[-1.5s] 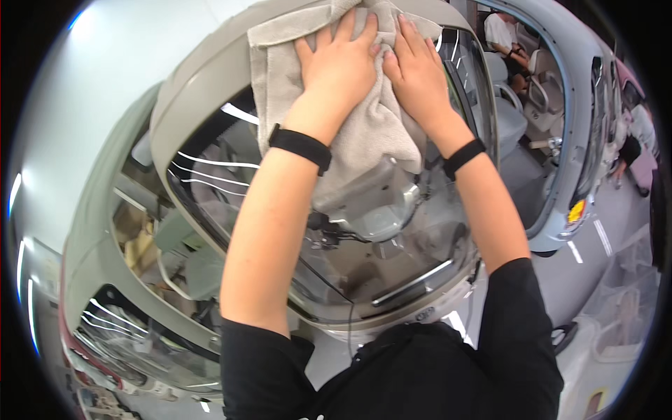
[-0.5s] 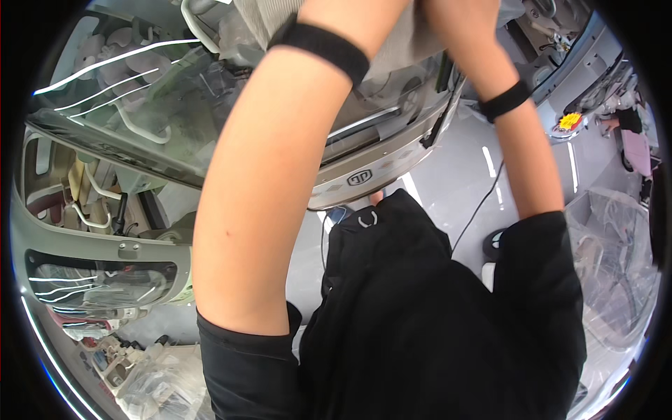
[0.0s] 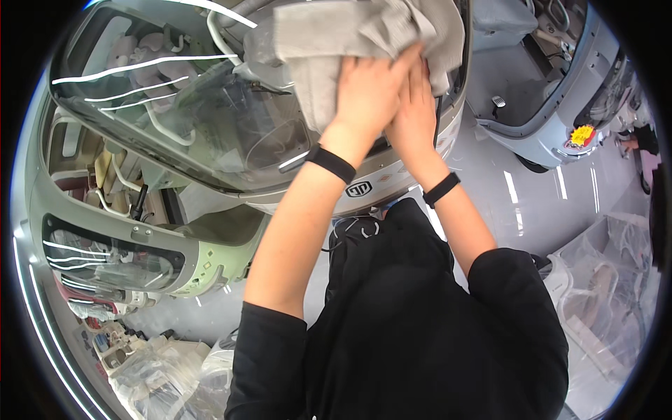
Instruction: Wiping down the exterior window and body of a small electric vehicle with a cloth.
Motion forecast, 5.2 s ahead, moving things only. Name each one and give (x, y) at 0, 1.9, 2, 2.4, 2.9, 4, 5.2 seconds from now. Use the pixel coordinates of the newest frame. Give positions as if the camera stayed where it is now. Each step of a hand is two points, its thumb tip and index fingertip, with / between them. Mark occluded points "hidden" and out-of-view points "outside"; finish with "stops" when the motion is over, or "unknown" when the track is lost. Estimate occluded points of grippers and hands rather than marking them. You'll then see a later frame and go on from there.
beige cleaning cloth: (359, 50) (107, 74) (111, 81) (225, 138) (330, 176) (313, 192) (90, 39)
left hand: (401, 71)/(419, 41) (125, 91)/(106, 84) (131, 99)/(112, 92) (253, 156)/(231, 143) (358, 184)/(348, 171) (315, 206)/(308, 190) unknown
right hand: (389, 94)/(404, 57) (115, 71)/(130, 70) (119, 79)/(135, 80) (217, 162)/(219, 148) (323, 181)/(325, 158) (333, 177)/(342, 168) unknown

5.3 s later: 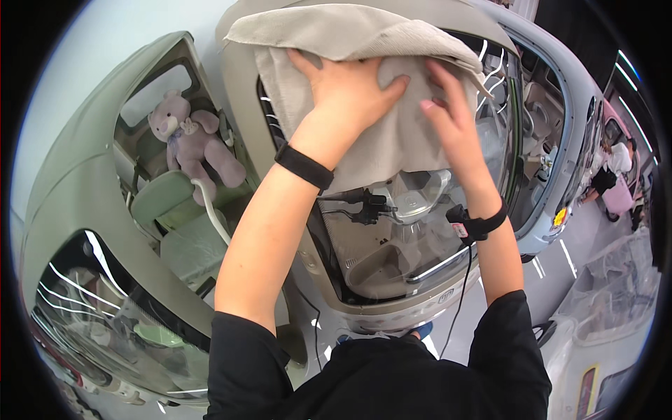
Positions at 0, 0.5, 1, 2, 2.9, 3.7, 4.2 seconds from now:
beige cleaning cloth: (362, 79) (426, 74) (468, 90) (470, 170) (451, 274) (360, 316) (360, 316)
left hand: (399, 77)/(383, 48) (443, 70)/(430, 46) (460, 82)/(457, 54) (510, 179)/(513, 153) (449, 292)/(450, 283) (361, 326)/(358, 313) (360, 330)/(364, 317)
right hand: (430, 99)/(433, 66) (453, 112)/(466, 79) (490, 124)/(503, 102) (493, 208)/(496, 191) (447, 302)/(451, 290) (361, 338)/(370, 327) (361, 334)/(372, 321)

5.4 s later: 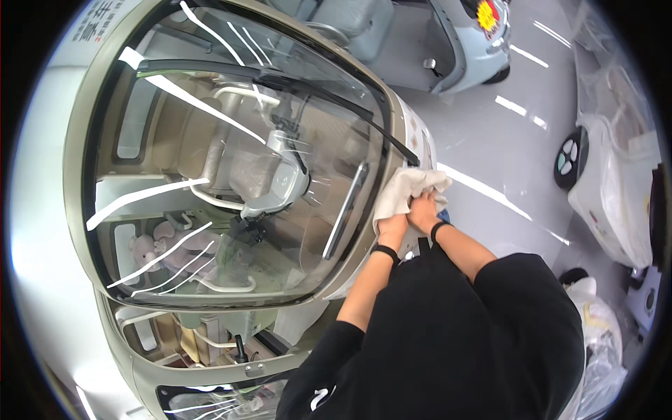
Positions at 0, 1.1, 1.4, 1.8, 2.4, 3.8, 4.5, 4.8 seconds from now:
beige cleaning cloth: (405, 190) (369, 252) (343, 265) (306, 276) (310, 274) (265, 274) (146, 268) (165, 283)
left hand: (403, 206)/(400, 191) (372, 266)/(365, 253) (345, 276)/(333, 267) (324, 265)/(311, 260) unknown
right hand: (402, 207)/(409, 188) (381, 257)/(383, 240) (353, 269)/(349, 257) (311, 293)/(302, 286) (327, 288)/(306, 281) (284, 283)/(272, 276) (139, 265)/(127, 245) (150, 278)/(130, 268)

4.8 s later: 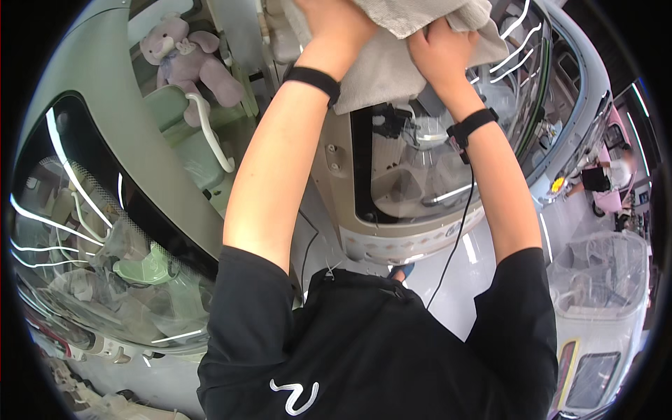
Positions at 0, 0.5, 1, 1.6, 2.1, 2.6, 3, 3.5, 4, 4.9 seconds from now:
beige cleaning cloth: (391, 37) (356, 102) (358, 128) outside (450, 19) (501, 7) (515, 17) (498, 10) outside outside
left hand: outside (357, 126)/(343, 111) (342, 145)/(335, 134) unknown
right hand: (413, 18)/outside (357, 122)/(359, 95) (362, 151)/(349, 125) (442, 19)/outside (478, 2)/outside (519, 29)/(516, 18) (523, 41)/(522, 36) (515, 34)/(515, 25) (437, 1)/outside (470, 16)/(475, 1)

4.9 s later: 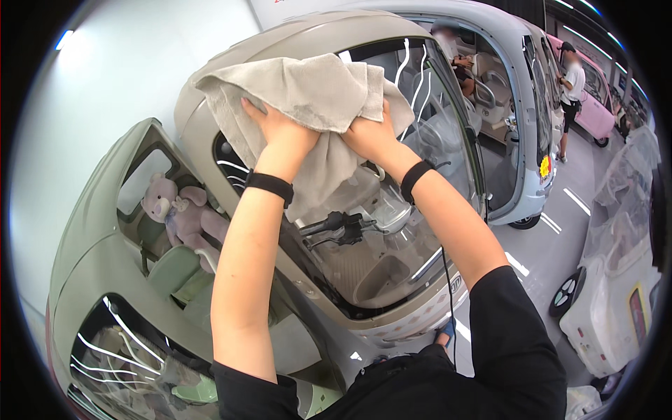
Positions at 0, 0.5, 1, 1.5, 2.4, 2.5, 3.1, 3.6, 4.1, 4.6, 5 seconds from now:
beige cleaning cloth: (310, 110) (352, 74) (383, 67) (433, 129) (377, 315) (378, 316) (391, 320) (422, 294) (446, 271) (446, 290) (449, 287)
left hand: (325, 110)/(303, 73) (362, 73)/(340, 40) (397, 67)/(378, 36) (450, 137)/(443, 108) (382, 330)/(380, 316) (378, 333)/(377, 320) (386, 339)/(384, 327) (419, 318)/(418, 310) (466, 287)/(458, 276) (453, 308)/(445, 298) (447, 307)/(439, 298)
right hand: (336, 120)/(333, 101) (372, 79)/(371, 70) (405, 75)/(403, 69) (446, 155)/(448, 140) (394, 334)/(403, 322) (392, 337)/(400, 324) (402, 336)/(408, 328) (432, 304)/(435, 292) (460, 273)/(459, 265) (458, 292)/(458, 287) (462, 276)/(462, 269)

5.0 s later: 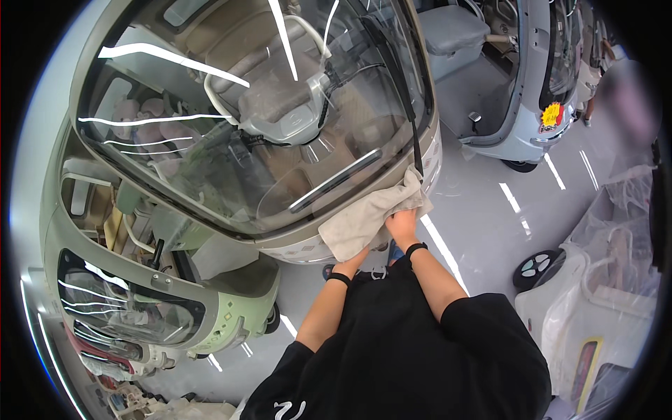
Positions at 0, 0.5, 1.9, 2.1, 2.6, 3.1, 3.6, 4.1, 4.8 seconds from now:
beige cleaning cloth: (371, 216) (349, 215) (287, 236) (277, 231) (289, 233) (338, 231) (406, 186) (347, 238) (270, 235)
left hand: (364, 239)/(359, 225) (344, 239)/(341, 226) (299, 243)/(291, 227) (293, 236)/(285, 221) (311, 234)/(302, 223) (362, 230)/(359, 223) (410, 218)/(401, 199) (360, 236)/(345, 229) (268, 231)/(267, 226)
right hand: (388, 208)/(393, 199) (365, 216)/(369, 197) (280, 259)/(277, 247) (279, 248)/(275, 237) (276, 241)/(275, 229) (333, 236)/(334, 228) (406, 177)/(402, 172) (352, 229)/(345, 224) (273, 240)/(280, 239)

